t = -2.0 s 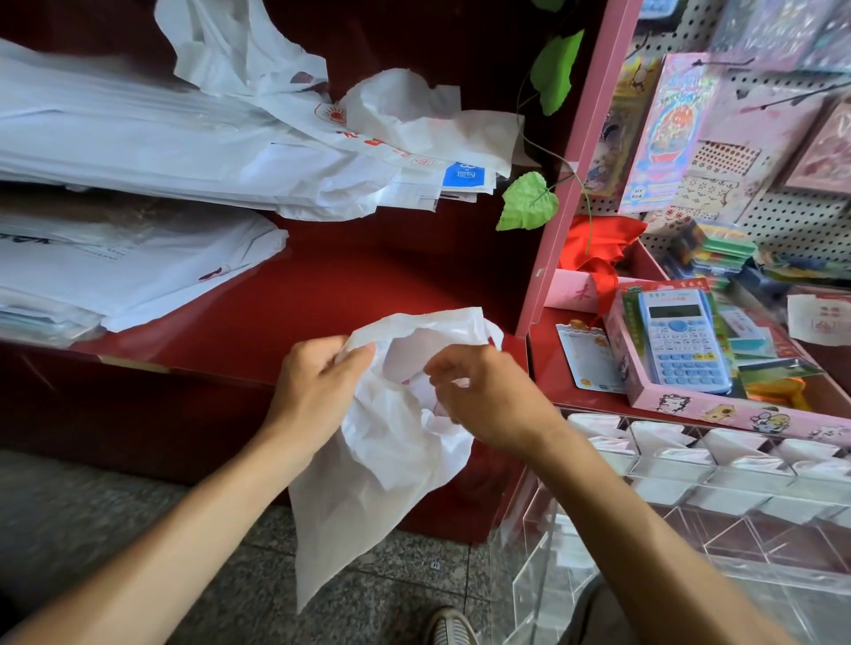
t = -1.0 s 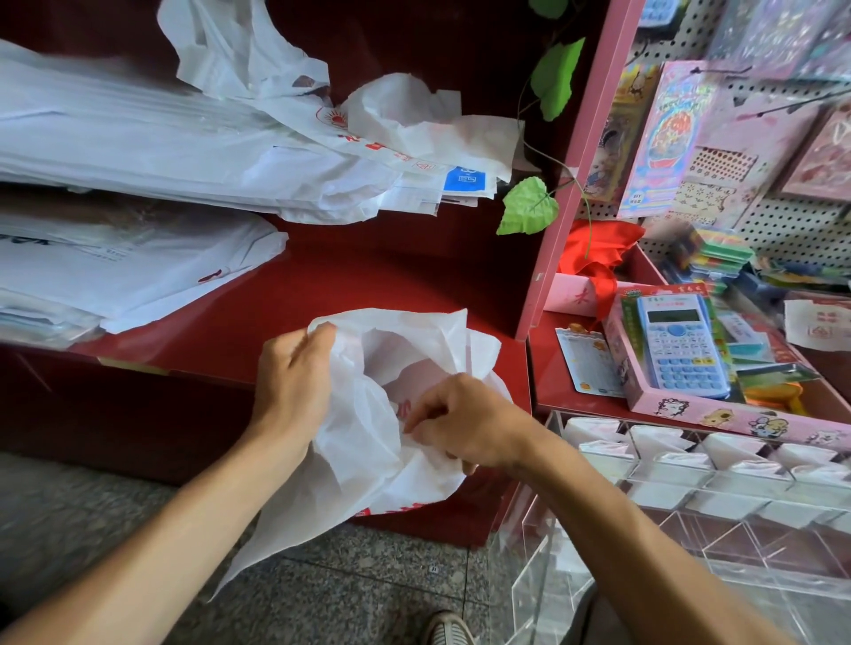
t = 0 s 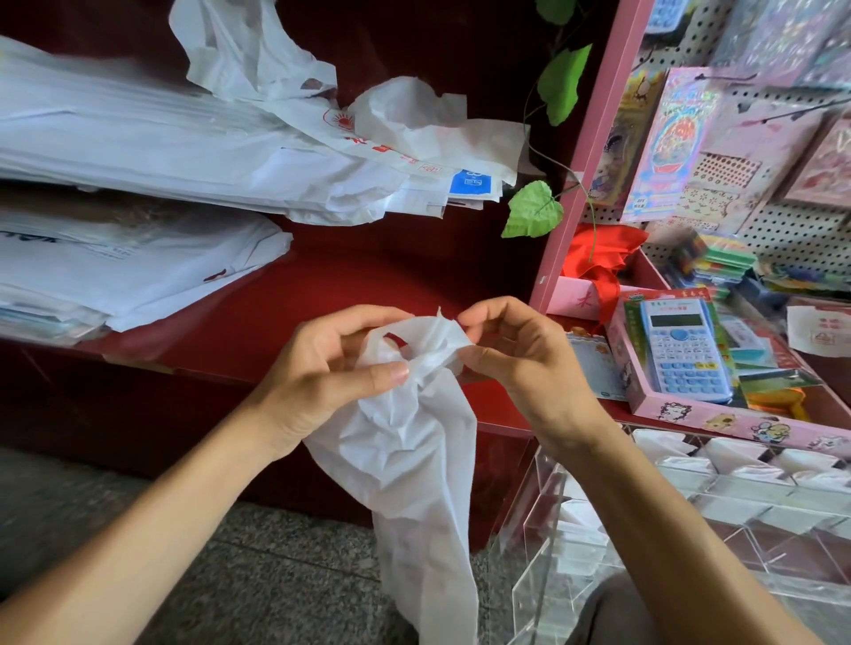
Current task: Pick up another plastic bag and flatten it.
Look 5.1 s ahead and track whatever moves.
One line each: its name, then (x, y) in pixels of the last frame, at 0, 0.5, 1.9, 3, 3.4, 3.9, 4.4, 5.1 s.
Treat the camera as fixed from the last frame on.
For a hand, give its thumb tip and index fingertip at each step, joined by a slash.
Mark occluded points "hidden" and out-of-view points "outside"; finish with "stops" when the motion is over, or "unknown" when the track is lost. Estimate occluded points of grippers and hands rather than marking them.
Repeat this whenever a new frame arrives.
white plastic bag with red print: (406, 452) (387, 459) (430, 429) (282, 435) (350, 462) (287, 442) (285, 434) (256, 441)
left hand: (403, 376)/(417, 326) (377, 393)/(415, 343) (414, 566)/(453, 455) (175, 427)/(168, 430) (306, 431)/(300, 425) (245, 342)/(244, 352) (215, 340)/(231, 341) (229, 329)/(254, 324)
right hand: (466, 354)/(458, 331) (444, 371)/(419, 334) (428, 287)/(431, 305) (431, 284)/(432, 285) (329, 315)/(334, 307) (381, 384)/(382, 394) (419, 346)/(422, 370) (370, 376)/(373, 380)

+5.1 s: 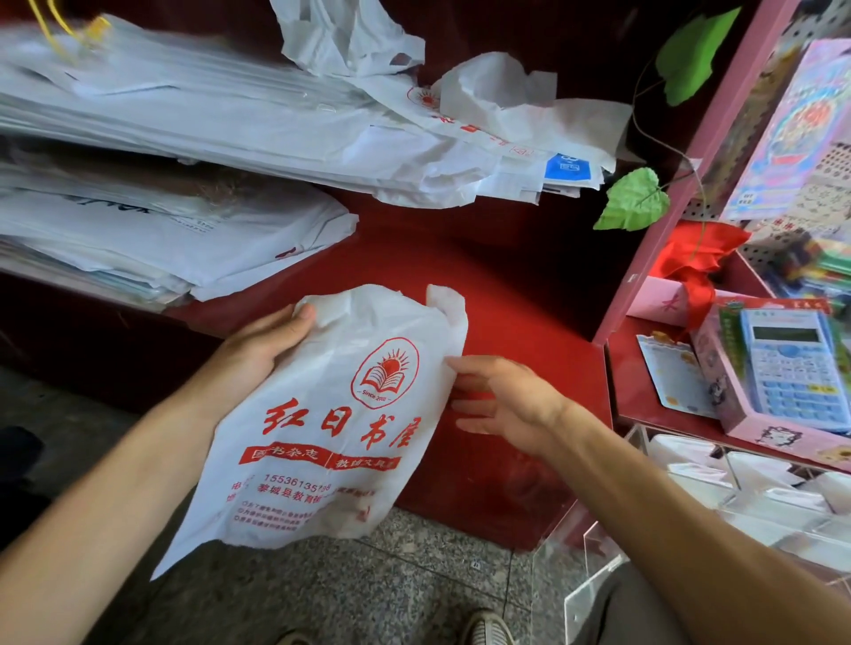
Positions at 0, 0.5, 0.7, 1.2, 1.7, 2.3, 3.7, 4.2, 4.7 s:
white plastic bag with red print: (339, 423) (400, 431) (390, 404) (362, 365) (362, 359) (344, 329) (440, 374) (451, 395) (453, 385)
left hand: (321, 308)/(341, 305) (296, 338)/(284, 315) (391, 356)/(383, 346) (342, 344)/(331, 356) (332, 342)/(320, 363) (297, 330)/(304, 332) (394, 335)/(390, 335) (363, 341)/(350, 343) (354, 308)/(344, 277)
right hand: (445, 366)/(444, 370) (452, 337)/(433, 340) (440, 328)/(416, 334) (463, 321)/(463, 301) (513, 310)/(514, 293) (575, 298)/(570, 286) (463, 371)/(462, 347) (474, 388)/(467, 371) (482, 391)/(471, 374)

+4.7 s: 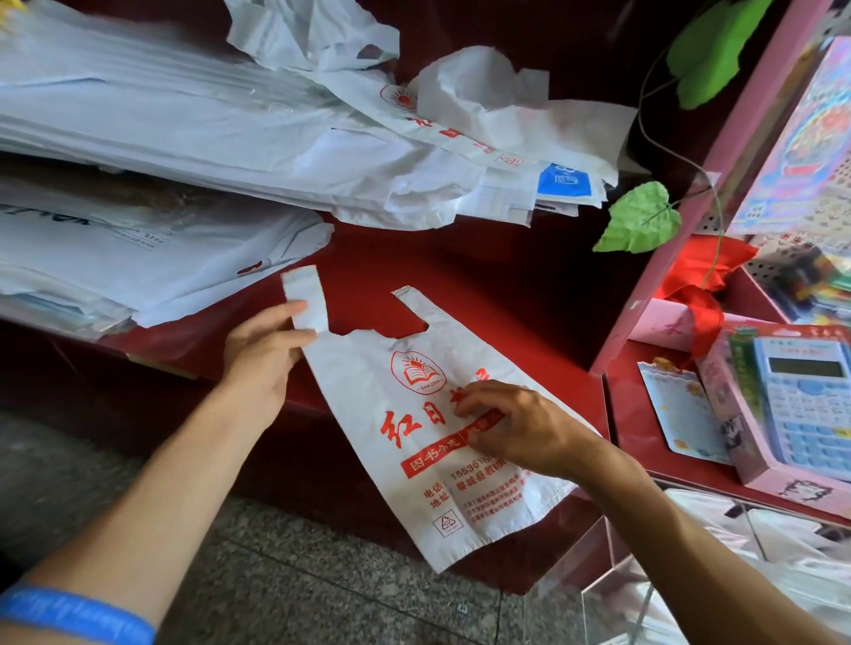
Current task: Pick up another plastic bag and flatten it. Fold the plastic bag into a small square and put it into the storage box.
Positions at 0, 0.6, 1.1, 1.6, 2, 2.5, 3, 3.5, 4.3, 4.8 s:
white plastic bag with red print: (432, 428) (449, 376) (446, 378) (452, 368) (462, 366) (458, 363) (460, 366) stops
left hand: (318, 338)/(307, 303) (446, 407)/(440, 374) (408, 396)/(396, 357) (419, 447)/(426, 363) (391, 475)/(441, 403) (361, 411)/(379, 393) (370, 376)/(341, 400) (373, 376)/(339, 401) (364, 370)/(355, 392) (365, 372)/(349, 386)
right hand: (466, 435)/(453, 414) (449, 404)/(457, 359) (501, 404)/(520, 365) (475, 432)/(486, 371) (466, 462)/(487, 376) (531, 420)/(510, 401) (555, 394)/(566, 415) (564, 393)/(570, 417) (558, 382)/(564, 399) (556, 387)/(565, 400)

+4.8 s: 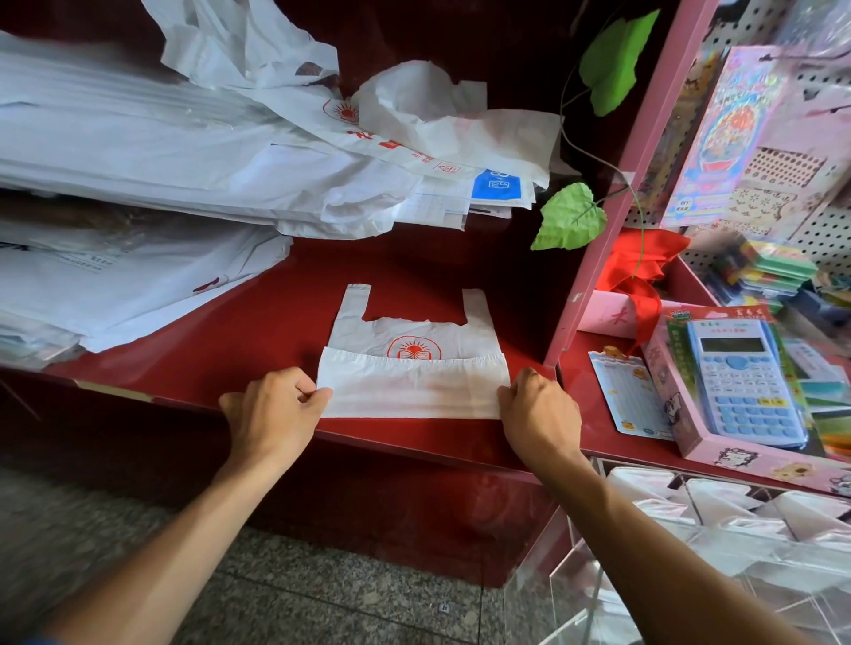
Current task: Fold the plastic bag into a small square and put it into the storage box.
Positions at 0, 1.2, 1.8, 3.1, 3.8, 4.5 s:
white plastic bag with red print: (415, 372) (412, 375) (400, 398) (406, 388) (412, 393) (411, 395)
left hand: (324, 381)/(309, 396) (384, 420)/(355, 358) (288, 435)/(317, 407) (313, 403)/(316, 386) (322, 411)/(324, 394) (325, 392)/(329, 394)
right hand: (510, 381)/(520, 392) (457, 403)/(488, 366) (493, 443)/(488, 421) (504, 403)/(509, 386) (524, 404)/(496, 401) (504, 376)/(508, 369)

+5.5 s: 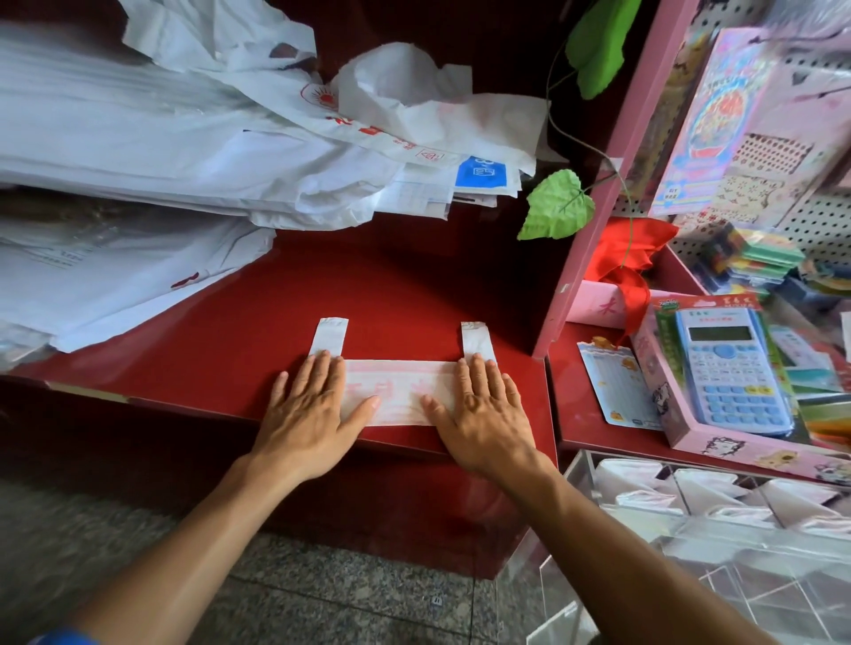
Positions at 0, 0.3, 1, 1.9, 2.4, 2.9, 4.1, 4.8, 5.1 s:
white plastic bag with red print: (400, 391) (397, 401) (390, 410) (393, 398) (402, 389) (377, 394) (419, 379) (427, 381) (432, 378)
left hand: (374, 398)/(338, 350) (353, 448)/(325, 360) (279, 417)/(302, 402) (291, 436)/(309, 418) (290, 365)/(299, 378) (284, 372)/(286, 387) (387, 442)/(400, 436) (393, 401)/(381, 422) (398, 402)/(397, 415)
right hand: (426, 395)/(465, 356) (430, 448)/(467, 368) (489, 414)/(487, 412) (475, 439)/(477, 400) (507, 352)/(489, 364) (493, 371)/(510, 343) (443, 433)/(423, 422) (461, 404)/(478, 422) (465, 399)/(472, 407)

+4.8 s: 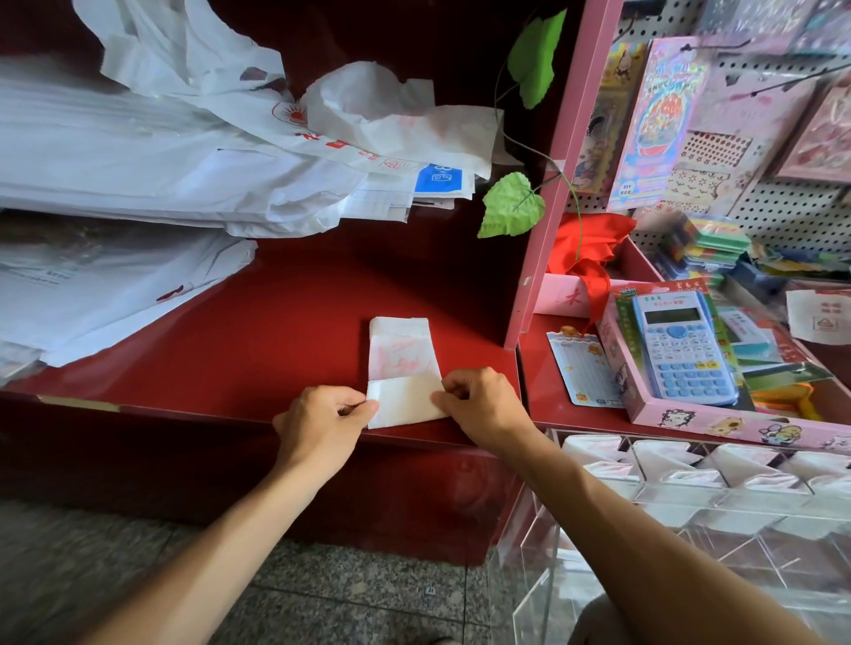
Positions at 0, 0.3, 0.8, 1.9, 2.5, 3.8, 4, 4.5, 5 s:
white plastic bag with red print: (403, 374) (407, 371) (405, 372) (410, 388) (405, 391) (401, 404) (403, 396) (406, 397) (403, 407)
left hand: (372, 394)/(361, 415) (376, 395)/(375, 406) (383, 401)/(381, 388) (379, 407)/(366, 395) (399, 441)/(391, 393) (383, 439)/(379, 416) (381, 417)/(379, 403) (374, 401)/(368, 375) (389, 432)/(392, 376)
right hand: (436, 394)/(451, 409) (440, 389)/(446, 396) (445, 398)/(419, 381) (447, 398)/(456, 383) (418, 436)/(421, 392) (419, 436)/(421, 404) (420, 414)/(430, 410) (432, 388)/(441, 369) (398, 437)/(409, 378)

